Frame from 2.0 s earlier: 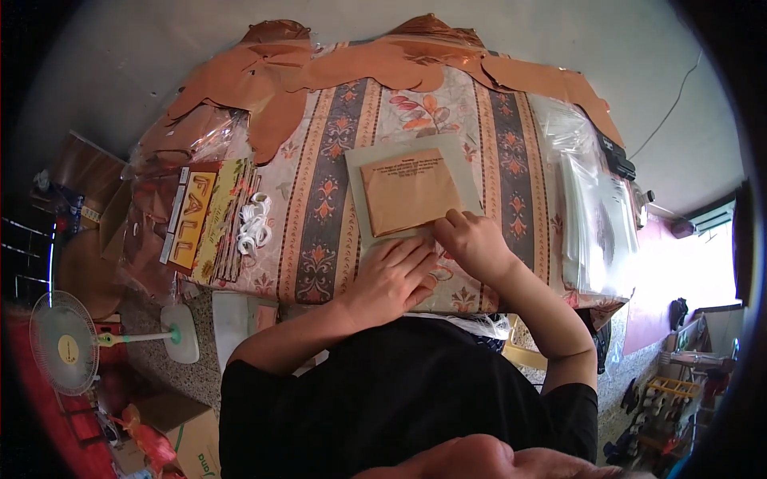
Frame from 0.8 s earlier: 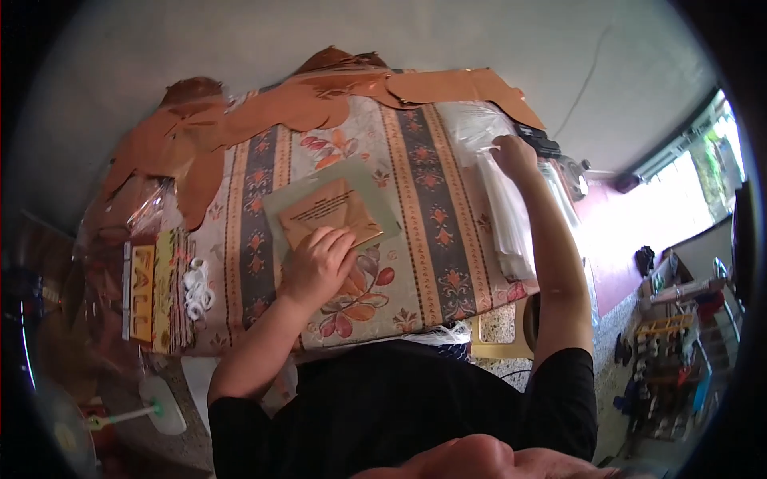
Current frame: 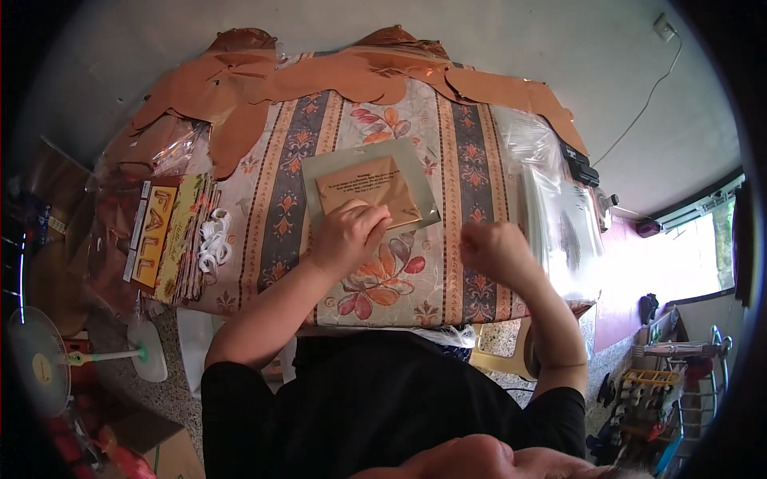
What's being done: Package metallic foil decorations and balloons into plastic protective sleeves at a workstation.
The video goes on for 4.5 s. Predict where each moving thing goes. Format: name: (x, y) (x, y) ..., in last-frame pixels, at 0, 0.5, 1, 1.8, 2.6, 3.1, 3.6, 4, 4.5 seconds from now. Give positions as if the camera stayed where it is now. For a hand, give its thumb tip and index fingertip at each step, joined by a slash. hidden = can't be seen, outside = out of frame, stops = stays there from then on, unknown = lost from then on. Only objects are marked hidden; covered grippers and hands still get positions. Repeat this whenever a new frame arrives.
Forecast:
clear sleeve with folded copper foil and card: (368, 193) (368, 195) (369, 194) (369, 195) (370, 201) (371, 201) (373, 203) (382, 217) (374, 246)
left hand: (389, 221)/(387, 213) (389, 225)/(390, 216) (382, 232)/(389, 220) (385, 233)/(387, 220) (356, 227)/(363, 210) (355, 232)/(365, 210) (355, 237)/(367, 212) (355, 246)/(372, 222) (351, 327)/(361, 302)
right hand: (466, 241)/(474, 238) (436, 233)/(446, 226) (430, 227)/(445, 228) (411, 246)/(414, 220) (377, 264)/(376, 255) (366, 266)/(374, 256) (413, 284)/(407, 274) (514, 318)/(517, 314) (442, 317)/(449, 295)

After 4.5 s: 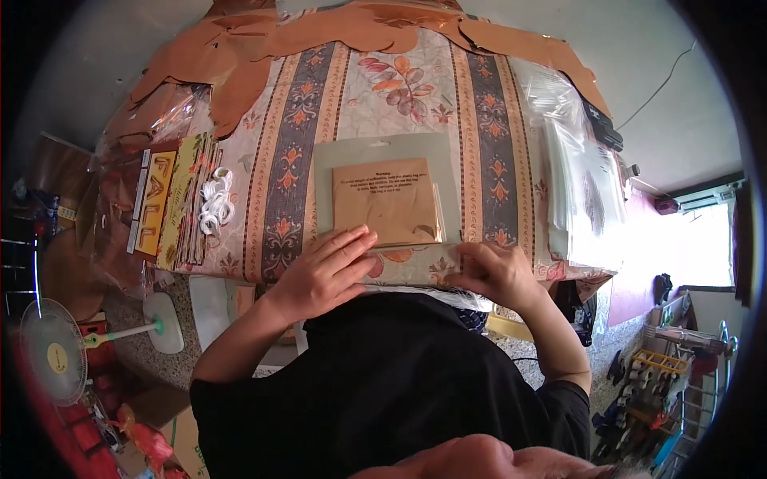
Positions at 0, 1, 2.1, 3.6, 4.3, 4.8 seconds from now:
clear sleeve with folded copper foil and card: (385, 200) (378, 206) (382, 210) (364, 224) (357, 218) (226, 326)
left hand: (361, 288)/(371, 260) (357, 263)/(357, 256) (356, 261)/(355, 255) (331, 272)/(316, 259) (285, 260)/(269, 238) (224, 354)/(227, 344)
right hand: (458, 277)/(466, 253) (462, 265)/(462, 259) (486, 311)/(484, 304) (453, 231)/(457, 222) (432, 226)/(445, 228) (411, 218)/(406, 212)

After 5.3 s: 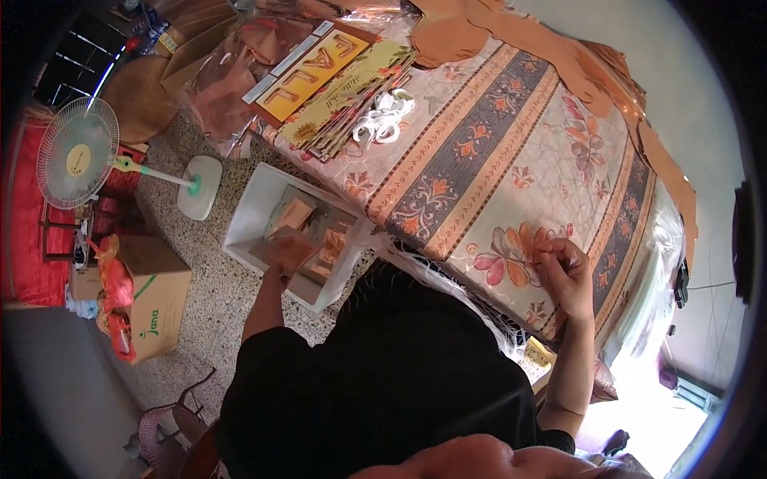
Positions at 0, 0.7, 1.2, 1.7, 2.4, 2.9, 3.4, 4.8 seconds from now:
clear sleeve with folded copper foil and card: (285, 250) (307, 221) hidden hidden hidden hidden hidden hidden
copper foil letter A balloon: (453, 14) (453, 14) (453, 14) outside outside (546, 79) (546, 197) (540, 205)
left hand: (281, 258)/(282, 260) (333, 250)/(339, 253) (460, 109)/(458, 103) (440, 47)/(435, 45) outside (568, 216)/(555, 198) (506, 198)/(521, 166) (517, 188)/(533, 157)
right hand: (542, 256)/(539, 249) (545, 254)/(543, 248) (529, 210)/(532, 187) (519, 217)/(524, 193) (518, 215)/(522, 192) (612, 178)/(584, 155) (604, 239)/(619, 213) (679, 277)/(681, 281)

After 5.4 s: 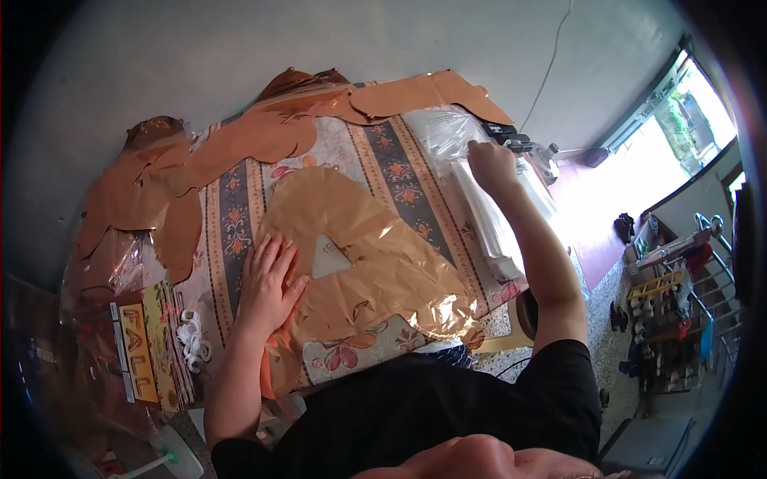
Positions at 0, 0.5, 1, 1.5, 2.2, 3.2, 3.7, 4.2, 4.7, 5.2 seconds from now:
copper foil letter F balloon: (254, 141) (254, 141) (257, 138) (260, 132) (260, 144) (259, 143) (265, 143) (289, 88) (316, 105) (331, 176)
left hand: (304, 276)/(293, 243) (313, 274)/(300, 239) (322, 277)/(304, 242) (324, 274)/(307, 239) (325, 273)/(307, 242) (323, 273)/(306, 239) (320, 273)/(303, 239) (330, 275)/(310, 236) (321, 267)/(297, 228) (269, 207)/(260, 187)
right hand: (470, 155)/(477, 158) (285, 180)/(284, 171) (225, 184)/(226, 171) (228, 164)/(238, 159) (199, 171)/(209, 169) (242, 128)/(250, 127) (243, 141)/(253, 141) (297, 9)/(288, 10) (307, 60)/(310, 55) (341, 258)/(339, 249)

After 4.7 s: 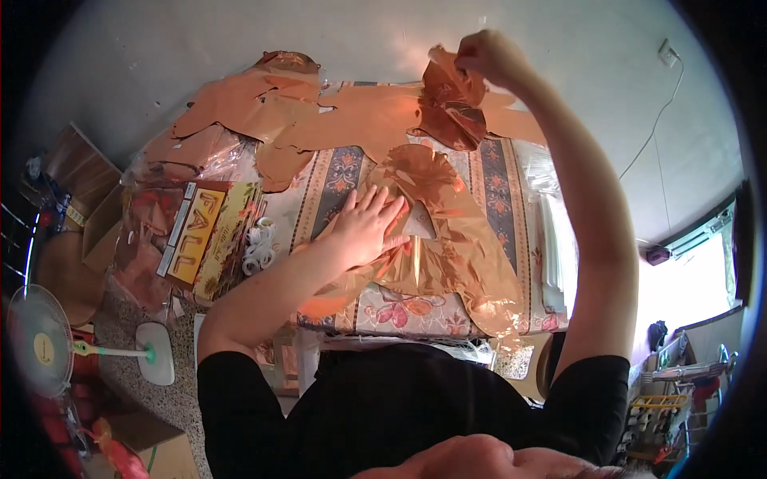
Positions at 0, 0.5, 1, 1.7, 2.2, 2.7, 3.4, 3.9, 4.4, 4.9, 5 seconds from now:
copper foil letter F balloon: (453, 102) (442, 164) (437, 210) (436, 215) (429, 227) stops
left hand: (404, 236)/(395, 195) (376, 168)/(373, 150) (392, 125)/(386, 109) (374, 236)/(376, 203) (377, 249)/(369, 207) (377, 237)/(375, 196) (394, 219)/(397, 190) (391, 217)/(393, 189) (388, 218)/(391, 191) (388, 225)/(389, 195) (390, 226)/(390, 196)
right hand: (460, 63)/(462, 60) (423, 237)/(425, 228) (437, 311)/(431, 299) (415, 245)/(417, 207) (404, 274)/(418, 227) (396, 277)/(413, 228) (466, 365)/(464, 365) (434, 349)/(440, 343) (476, 350)/(476, 349) (485, 140)/(491, 134) (483, 132)/(491, 128)

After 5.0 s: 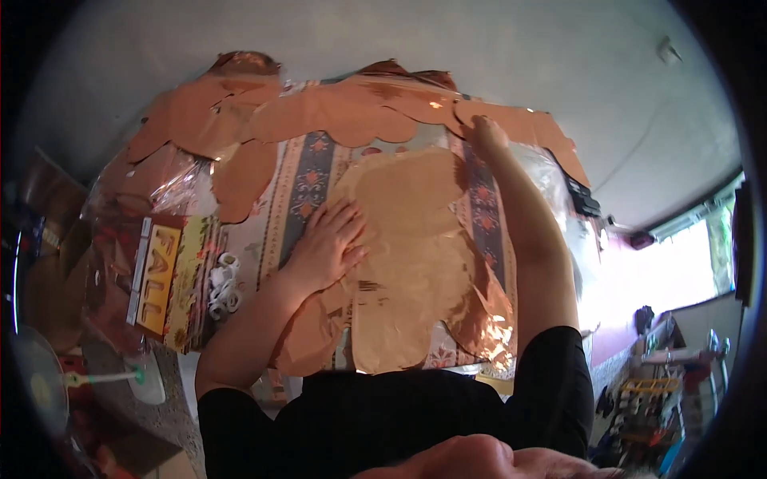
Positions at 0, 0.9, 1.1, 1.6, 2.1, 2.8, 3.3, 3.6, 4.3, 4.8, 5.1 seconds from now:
copper foil letter L balloon: (521, 125) (520, 123) (521, 122) (523, 123) (524, 124) (525, 126) (526, 107) (565, 101) (444, 188) (440, 252) (423, 294)
right hand: (463, 128)/(471, 123) (474, 114)/(469, 102) (467, 118)/(468, 114) (469, 114)/(475, 118) (473, 111)/(482, 113) (479, 95)/(484, 109) (516, 78)/(516, 86) (590, 63)/(585, 61) (464, 267)/(447, 262) (492, 290)/(478, 288) (447, 364)/(429, 346)

